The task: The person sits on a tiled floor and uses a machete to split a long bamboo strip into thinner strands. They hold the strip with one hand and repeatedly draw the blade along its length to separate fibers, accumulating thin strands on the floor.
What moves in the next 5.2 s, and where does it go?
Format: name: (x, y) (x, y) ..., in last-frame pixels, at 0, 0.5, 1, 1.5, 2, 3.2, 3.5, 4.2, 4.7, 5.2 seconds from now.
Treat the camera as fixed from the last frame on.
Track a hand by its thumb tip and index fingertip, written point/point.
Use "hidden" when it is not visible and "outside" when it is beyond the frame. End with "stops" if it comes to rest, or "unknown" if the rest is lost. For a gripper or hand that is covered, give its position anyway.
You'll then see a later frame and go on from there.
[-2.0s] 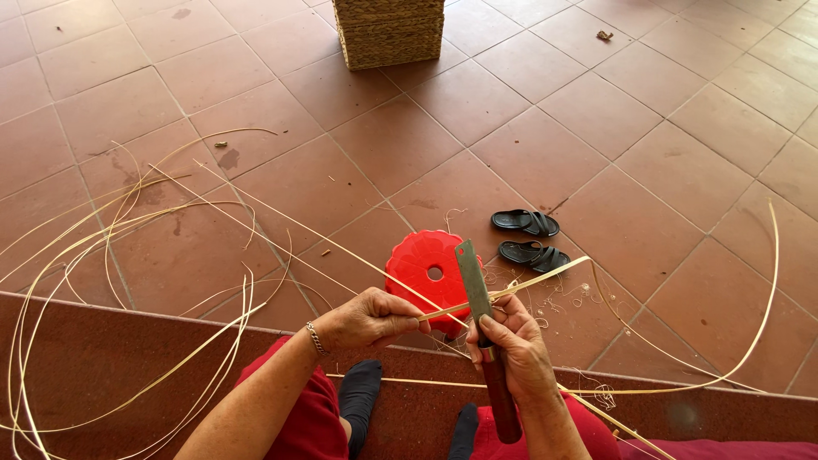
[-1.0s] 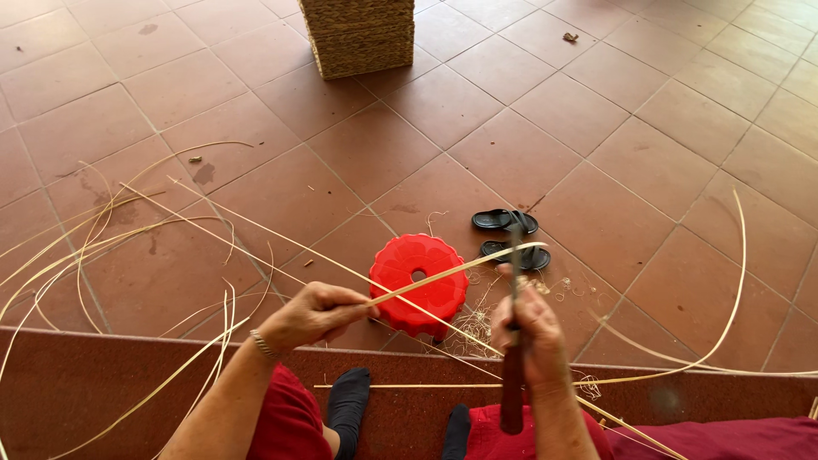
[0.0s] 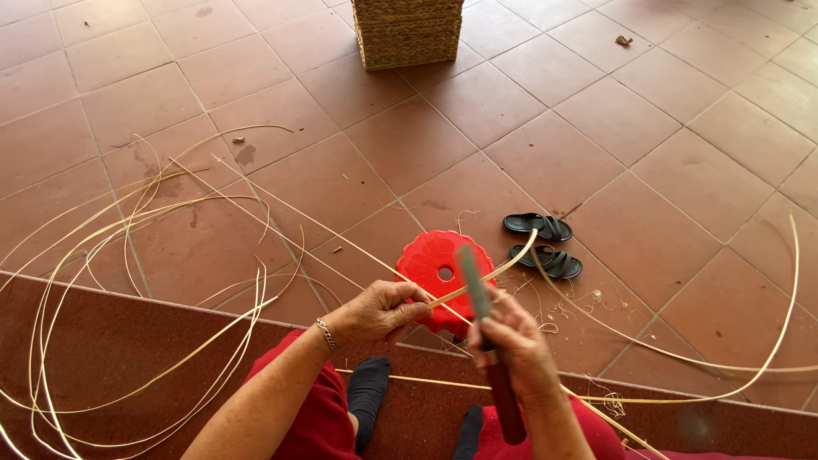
machete with wooden handle: (488, 342) (445, 352) (470, 338) (464, 340) (459, 343) (493, 330) (502, 326) (473, 331) (458, 339) (500, 332)
long pale bamboo strip: (447, 298) (448, 303) (435, 307) (438, 306) (436, 311) (425, 308) (415, 301) (434, 302) (434, 305) (438, 298)
left hand: (425, 309)/(431, 313) (420, 315)/(434, 316) (408, 320)/(410, 326) (420, 318)/(425, 321) (420, 321)/(425, 325) (364, 323)/(369, 328) (343, 309)/(346, 308) (404, 314)/(412, 310) (412, 315)/(422, 307) (383, 309)/(390, 305)
right hand: (486, 320)/(477, 286) (438, 328)/(433, 305) (467, 312)/(462, 298) (461, 316)/(458, 297) (457, 318)/(455, 307) (498, 301)/(499, 296) (507, 299)/(509, 292) (478, 304)/(478, 292) (459, 312)/(460, 302) (508, 306)/(505, 296)

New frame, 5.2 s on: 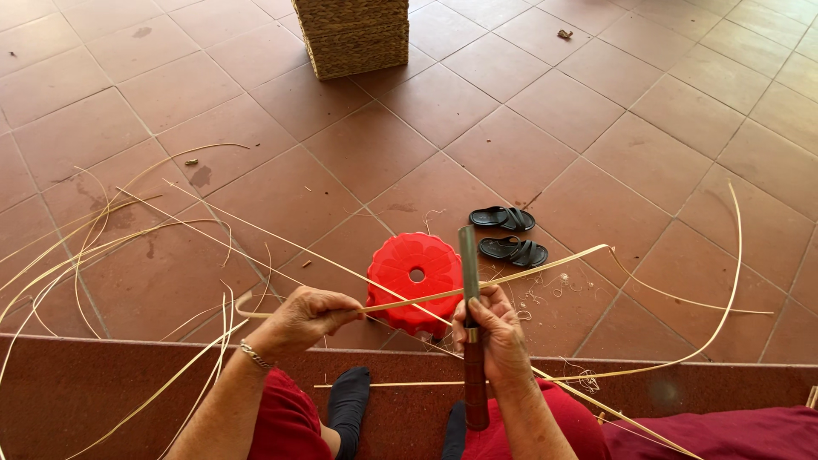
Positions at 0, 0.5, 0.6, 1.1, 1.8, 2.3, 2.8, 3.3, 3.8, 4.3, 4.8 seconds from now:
machete with wooden handle: (473, 327) (479, 320) (450, 330) (482, 327) (535, 326) (496, 338) (486, 340) (455, 337) (430, 375) (539, 378) (495, 378)
long pale bamboo strip: (409, 302) (404, 292) (404, 301) (409, 297) (146, 198) (195, 234) (271, 273) (316, 344) (300, 338) (294, 338) (269, 358)
left hand: (355, 319)/(362, 314) (338, 307)/(346, 295) (366, 310)/(373, 299) (361, 309)/(365, 306) (128, 186)/(151, 189) (173, 222)/(191, 222) (280, 257)/(280, 265) (403, 233)/(431, 239) (412, 192)/(436, 197) (466, 312)/(479, 312) (459, 348)/(460, 345)
right hand: (478, 301)/(474, 291) (484, 292)/(485, 287) (450, 304)/(451, 296) (487, 297)/(485, 288) (558, 287)/(543, 267) (507, 296)/(472, 282) (491, 300)/(477, 265) (455, 315)/(439, 278) (438, 388)/(415, 337) (565, 365)/(539, 315) (521, 355)/(475, 323)

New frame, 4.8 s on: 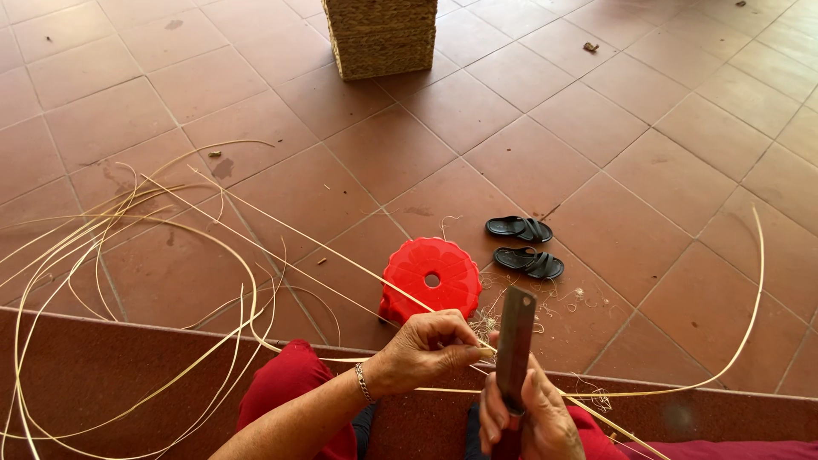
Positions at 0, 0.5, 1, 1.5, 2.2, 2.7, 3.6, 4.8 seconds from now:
left hand: (476, 357)/(477, 353) (475, 362)/(476, 360) (476, 362)/(476, 360) (477, 364)/(472, 367) (480, 366)/(470, 367) (482, 369)/(472, 365) (484, 373)/(478, 362) (475, 372)/(460, 371)
right hand: (539, 369)/(492, 333) (534, 385)/(488, 354) (534, 382)/(486, 353) (529, 386)/(483, 354) (527, 384)/(482, 356) (527, 385)/(483, 354) (533, 384)/(489, 357) (530, 377)/(476, 354)

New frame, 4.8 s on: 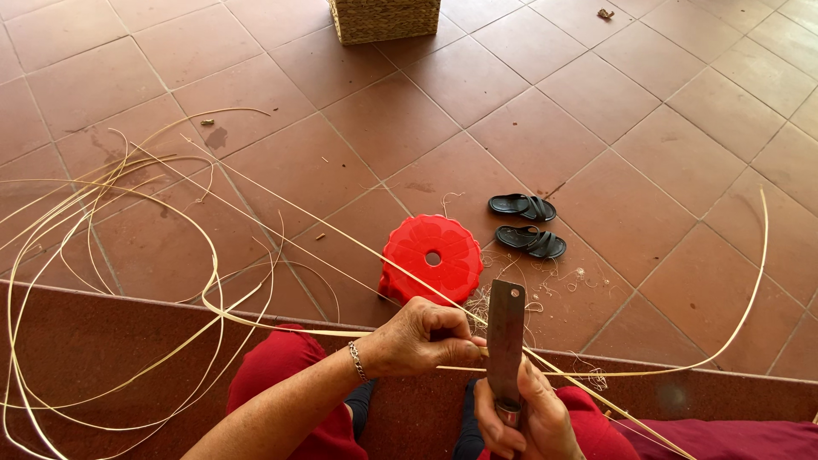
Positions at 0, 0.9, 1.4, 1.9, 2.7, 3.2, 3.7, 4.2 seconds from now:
machete with wooden handle: (505, 381) (506, 376) (502, 380) (496, 379) (502, 375) (498, 369) (492, 369) (501, 370)
long pale bamboo strip: (288, 331) (285, 333) (284, 333) (286, 333) (287, 332) (287, 330) (275, 340) (268, 326)
left hand: (476, 353)/(461, 352) (479, 343)/(472, 348) (475, 353)/(462, 352) (475, 350)/(464, 350) (477, 350)/(461, 352) (484, 336)/(474, 339) (487, 343)/(449, 345) (464, 339)/(459, 351)
right hand: (532, 360)/(477, 336) (531, 351)/(479, 332) (525, 358)/(473, 340) (519, 352)/(472, 335) (529, 348)/(476, 343) (525, 338)/(481, 337) (516, 341)/(483, 344) (523, 334)/(495, 341)

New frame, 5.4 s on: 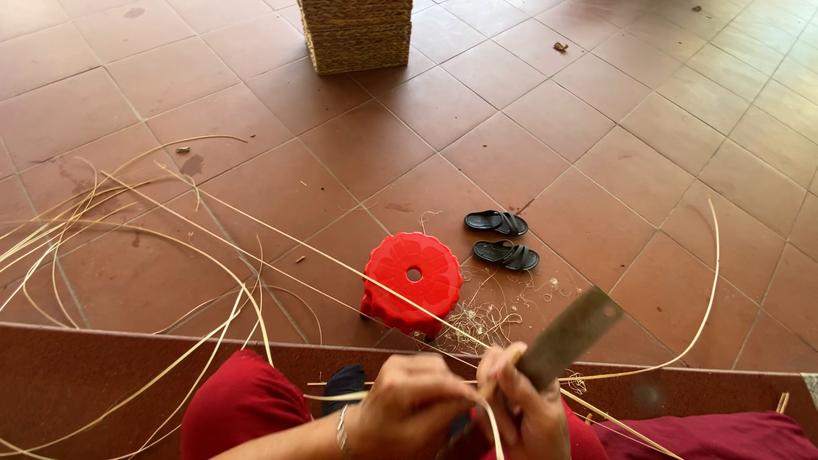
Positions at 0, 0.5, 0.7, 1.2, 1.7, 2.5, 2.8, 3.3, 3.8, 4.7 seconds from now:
machete with wooden handle: (530, 373) (554, 375) (565, 376) (596, 379) (557, 306) (538, 347) (523, 310) (520, 294) (484, 312) (485, 281)
long pale bamboo strip: (271, 360) (274, 368) (275, 372) (279, 381) (311, 382) (332, 358) (342, 350) (363, 320) (365, 318) (428, 303)

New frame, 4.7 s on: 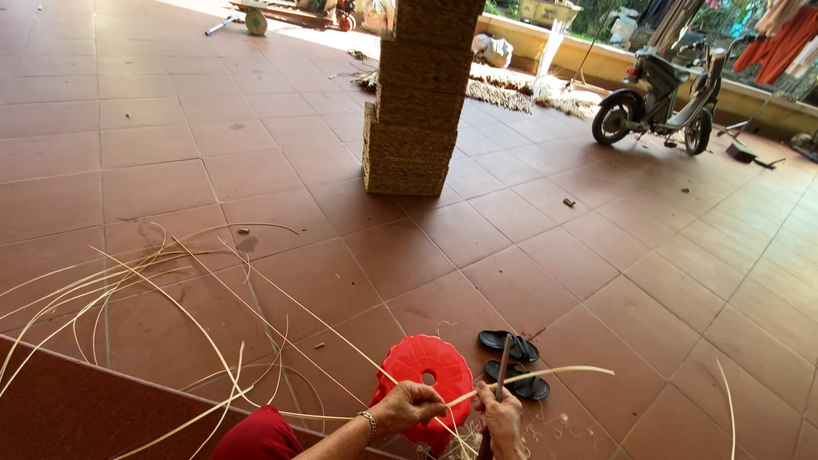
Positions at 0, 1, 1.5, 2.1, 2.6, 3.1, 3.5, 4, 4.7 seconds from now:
machete with wooden handle: (498, 394) (501, 416) (539, 450) outside (569, 425) (551, 411) (550, 416) (516, 417) (503, 398)
long pale bamboo strip: (441, 406) (470, 395) outside outside outside outside (449, 427) (455, 423) (436, 406)
left hand: (457, 409)/(456, 411) (470, 397)/(466, 396) outside outside outside outside (448, 435)/(452, 429) (445, 428)/(449, 427) (433, 412)/(436, 412)
right hand: (478, 370)/(474, 380) (500, 390)/(486, 394) unknown

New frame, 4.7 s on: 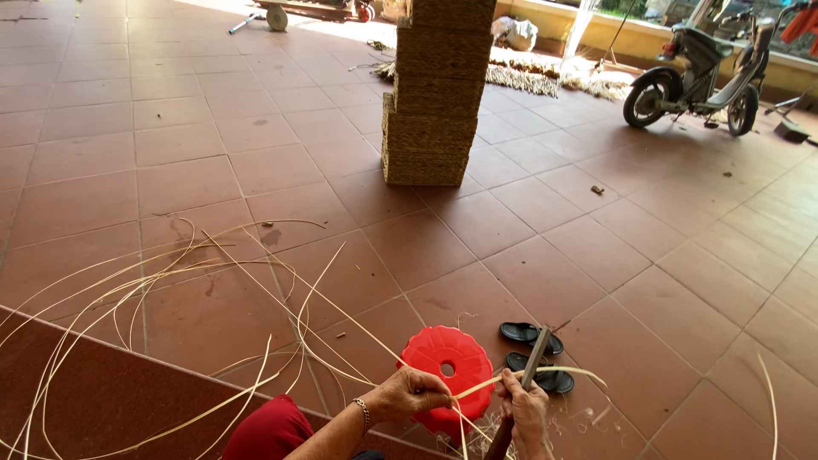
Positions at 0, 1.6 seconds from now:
machete with wooden handle: (523, 391) (504, 378)
long pale bamboo strip: (454, 397) (451, 365)
left hand: (451, 403)/(454, 404) (457, 369)/(463, 372)
right hand: (507, 364)/(504, 372) (485, 357)/(478, 362)

